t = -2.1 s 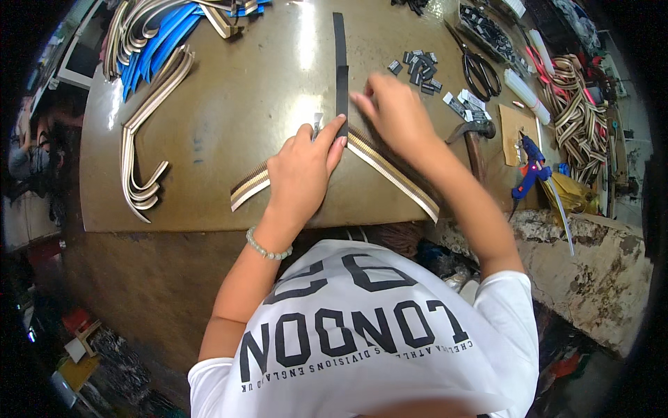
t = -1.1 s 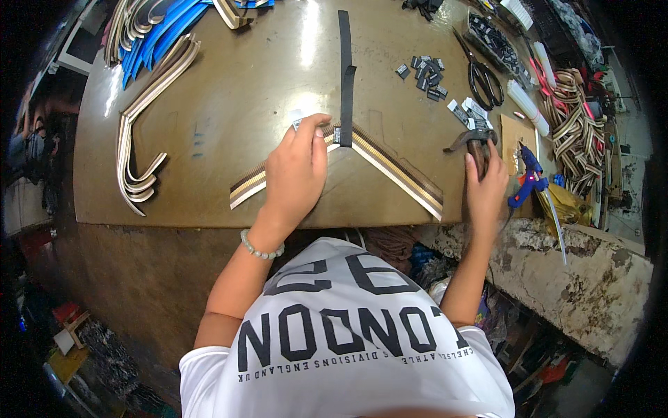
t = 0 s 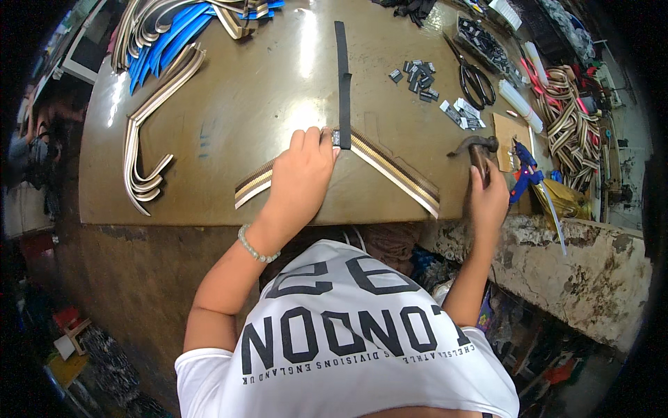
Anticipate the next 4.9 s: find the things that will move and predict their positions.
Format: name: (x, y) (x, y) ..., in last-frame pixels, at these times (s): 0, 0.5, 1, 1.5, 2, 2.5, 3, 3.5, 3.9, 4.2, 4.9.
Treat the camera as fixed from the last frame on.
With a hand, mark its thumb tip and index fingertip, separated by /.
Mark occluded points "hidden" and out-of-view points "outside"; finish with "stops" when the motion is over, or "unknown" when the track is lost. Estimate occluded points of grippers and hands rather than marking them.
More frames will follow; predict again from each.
blue hot glue gun: (526, 170) (526, 170) (526, 170) (526, 170) (526, 170) (537, 163) (402, 117) (400, 151) (532, 145) (532, 167) (532, 167)
V-shaped striped strap: (348, 140) (342, 122) (344, 148) (335, 144) (339, 144) (339, 143) (345, 139) stops
black ribbon strip: (344, 106) (368, 96) (362, 99) (338, 149) (342, 164) stops
small white label: (303, 121) (303, 121) (303, 121) (303, 121) (303, 121) (279, 141) (292, 137) (292, 135) (261, 146) (349, 156) (374, 186)
left hand: (338, 152)/(328, 133) (350, 152)/(355, 169) (330, 147)/(320, 145) (324, 143)/(320, 139) (328, 144)/(335, 134) (313, 155)/(309, 149) (320, 154)/(320, 147) (321, 152)/(319, 145) (268, 150)/(260, 115) (340, 180)/(324, 120) (364, 182)/(367, 167)
right hand: (477, 164)/(486, 159) (342, 126)/(339, 138) (344, 130)/(335, 111) (342, 147)/(336, 133) (353, 220)/(342, 210) (524, 153)/(530, 158) (389, 129)/(406, 114) (387, 167)/(404, 149) (528, 146)/(522, 148) (494, 177)/(489, 179) (386, 186)/(371, 181)

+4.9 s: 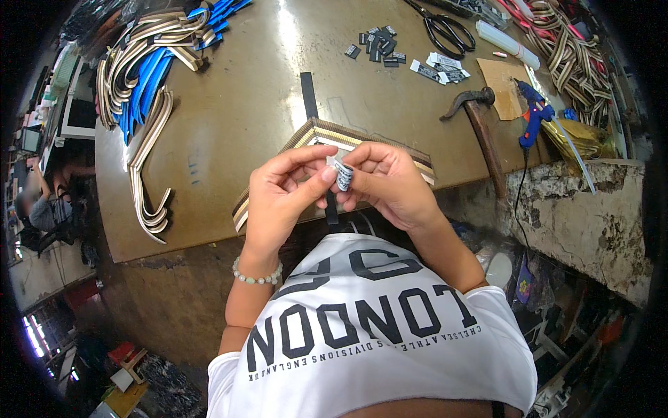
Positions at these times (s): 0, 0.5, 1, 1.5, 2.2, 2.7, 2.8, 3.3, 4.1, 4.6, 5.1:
claw hammer with wooden handle: (478, 120) (478, 120) (478, 120) (478, 120) (478, 120) (478, 120) (478, 120) (478, 120) (329, 145) (388, 106) (475, 116)
V-shaped striped strap: (315, 130) (315, 130) (315, 130) (315, 130) (315, 130) (316, 126) (315, 128) (320, 133) (303, 146) stops
black ribbon strip: (312, 111) (312, 111) (312, 111) (312, 111) (312, 111) (322, 144) (315, 143) (313, 101) (299, 103) stops
small white label: (340, 172) (340, 164) (335, 172) (324, 136) (320, 136) (326, 131) (329, 132) (330, 135) (330, 135) (330, 135) (325, 145)
left hand: (328, 171)/(332, 155) (327, 171)/(323, 161) (322, 173)/(319, 169) (315, 134)/(304, 139) (306, 157)/(301, 144) (311, 142)/(302, 139) (310, 141)/(301, 139) (318, 138)/(310, 125) (270, 144)/(269, 119) (318, 149)/(290, 138) (290, 165)/(282, 147)
right hand: (352, 170)/(340, 167) (347, 171)/(337, 156) (339, 173)/(333, 166) (325, 136)/(339, 138) (324, 136)/(338, 142) (328, 138)/(341, 139) (330, 138)/(339, 133) (320, 93)/(311, 87) (349, 153)/(365, 156) (400, 129)/(410, 134) (475, 126)/(491, 127)

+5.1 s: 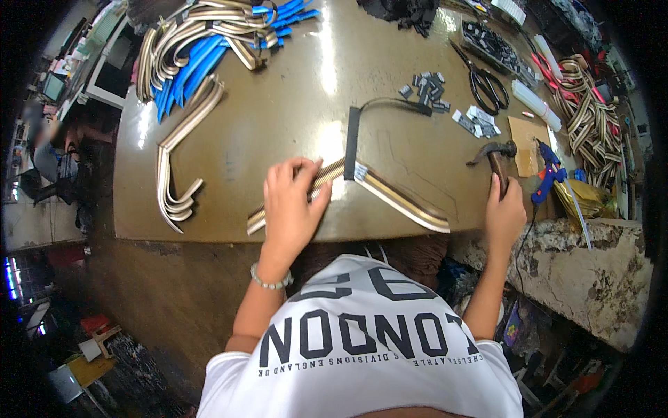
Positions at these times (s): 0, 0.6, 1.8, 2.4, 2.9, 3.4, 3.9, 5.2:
V-shaped striped strap: (350, 168) outside hidden hidden hidden hidden hidden hidden
black ribbon strip: (353, 125) outside hidden hidden hidden hidden hidden hidden
black ribbon strip: hidden hidden outside (314, 36) (312, 41) (316, 31) (309, 64) (270, 94)
left hand: (329, 185)/(325, 166) (193, 9)/(198, 4) outside (279, 20)/(273, 20) (287, 64)/(281, 51) (294, 44)/(285, 46) (296, 97)/(294, 95) (353, 220)/(351, 187)
right hand: (496, 178)/(509, 181) (495, 178)/(508, 180) (492, 176)/(503, 182) (492, 172)/(503, 182) (492, 172)/(504, 180) (492, 175)/(506, 176) (362, 168)/(344, 158) (545, 194)/(540, 213)

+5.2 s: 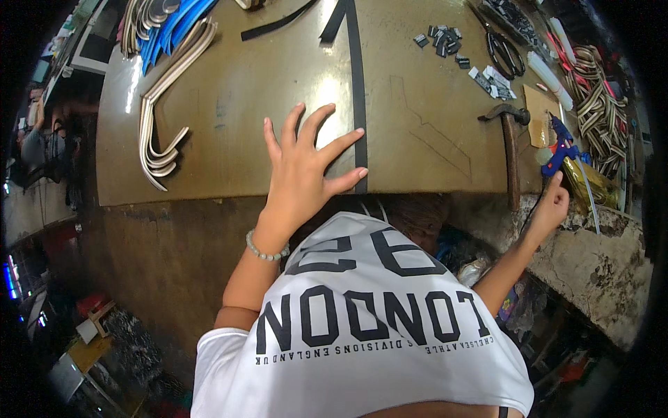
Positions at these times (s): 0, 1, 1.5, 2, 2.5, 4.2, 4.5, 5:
blue hot glue gun: (562, 145) (430, 82) (417, 85) (508, 65) (562, 140) (562, 140) (562, 140) (564, 132)
V-shaped striped strap: hidden hidden hidden hidden (150, 101) (356, 92) stops
black ribbon strip: (358, 94) (358, 98) (357, 97) (357, 85) (357, 72) stops
left hand: (358, 172)/(357, 135) (359, 174)/(359, 136) (358, 174)/(358, 137) (357, 169)/(351, 131) (146, 105)/(139, 111) (315, 106)/(304, 93) (338, 113)/(350, 95) (338, 106)/(343, 87)
right hand: (556, 169)/(549, 188) (438, 90)/(442, 74) (414, 100)/(425, 74) (506, 87)/(511, 79) (549, 166)/(543, 183) (375, 106)/(361, 89) (386, 108)/(374, 89) (552, 123)/(561, 135)

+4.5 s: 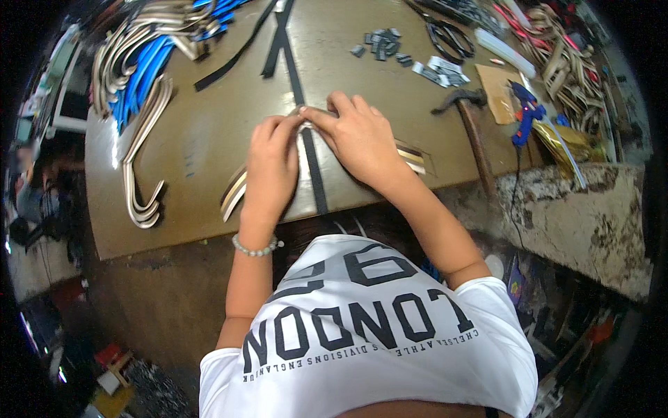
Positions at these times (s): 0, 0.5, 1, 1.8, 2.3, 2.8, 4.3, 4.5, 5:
blue hot glue gun: (528, 109) (530, 100) (345, 77) (394, 116) (533, 119) stops
V-shaped striped strap: (304, 118) (303, 117) (305, 117) (305, 117) (304, 119) (305, 125) (313, 143) stops
black ribbon strip: (299, 98) (299, 98) (299, 98) (299, 98) (299, 98) (299, 98) (306, 124) (303, 114) (301, 113)
small black label: (357, 50) (357, 50) (357, 50) (357, 50) (357, 50) (354, 68) hidden hidden (320, 140)
left hand: (291, 142)/(299, 122) (291, 135)/(292, 116) (293, 133)/(288, 116) (292, 132)/(290, 115) (286, 146)/(286, 134) (289, 154)/(288, 146) (312, 152)/(297, 140) (313, 151)/(295, 138) (313, 150)/(301, 128)
right hand: (336, 126)/(321, 110) (516, 95)/(529, 104) (342, 92)/(359, 73) (406, 130)/(410, 117) (485, 107)/(494, 111) (360, 72)/(346, 61) (323, 143)/(319, 118) (306, 137)/(301, 112) (301, 109)/(304, 101)

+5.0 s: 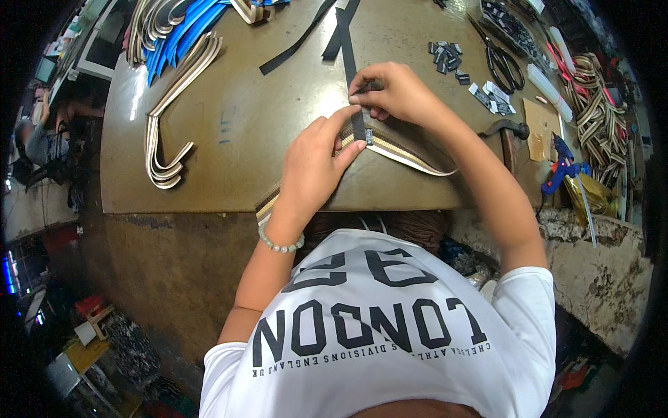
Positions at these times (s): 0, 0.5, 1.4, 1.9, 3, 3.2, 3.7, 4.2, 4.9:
claw hammer with wooden handle: (508, 149) (508, 149) (403, 162) (512, 153) (517, 156) stops
blue hot glue gun: (564, 163) (564, 163) (564, 163) (564, 163) (564, 163) (564, 163) (564, 163) (564, 163) (469, 125)
V-shaped striped strap: (358, 136) (359, 138) (345, 145) (357, 144) (361, 130) (368, 134) (368, 133) (370, 133) (385, 121)
black ribbon strip: (355, 104) (355, 103) (346, 107) (354, 105) (364, 128) (366, 135) (369, 138) (373, 160) (382, 146)
left hand: (360, 145)/(351, 120) (360, 144)/(358, 119) (305, 149)/(316, 127) (344, 162)/(342, 143) (347, 142)/(343, 136) (354, 146)/(355, 139) (348, 144)/(364, 118) (348, 143)/(367, 113) (346, 151)/(367, 122)
right hand: (354, 100)/(357, 93) (394, 160)/(375, 139) (400, 185)/(408, 178) (512, 165)/(520, 161) (382, 158)/(370, 129) (376, 143)/(366, 112) (390, 164)/(376, 147) (457, 216)/(458, 207) (478, 134)/(484, 120)

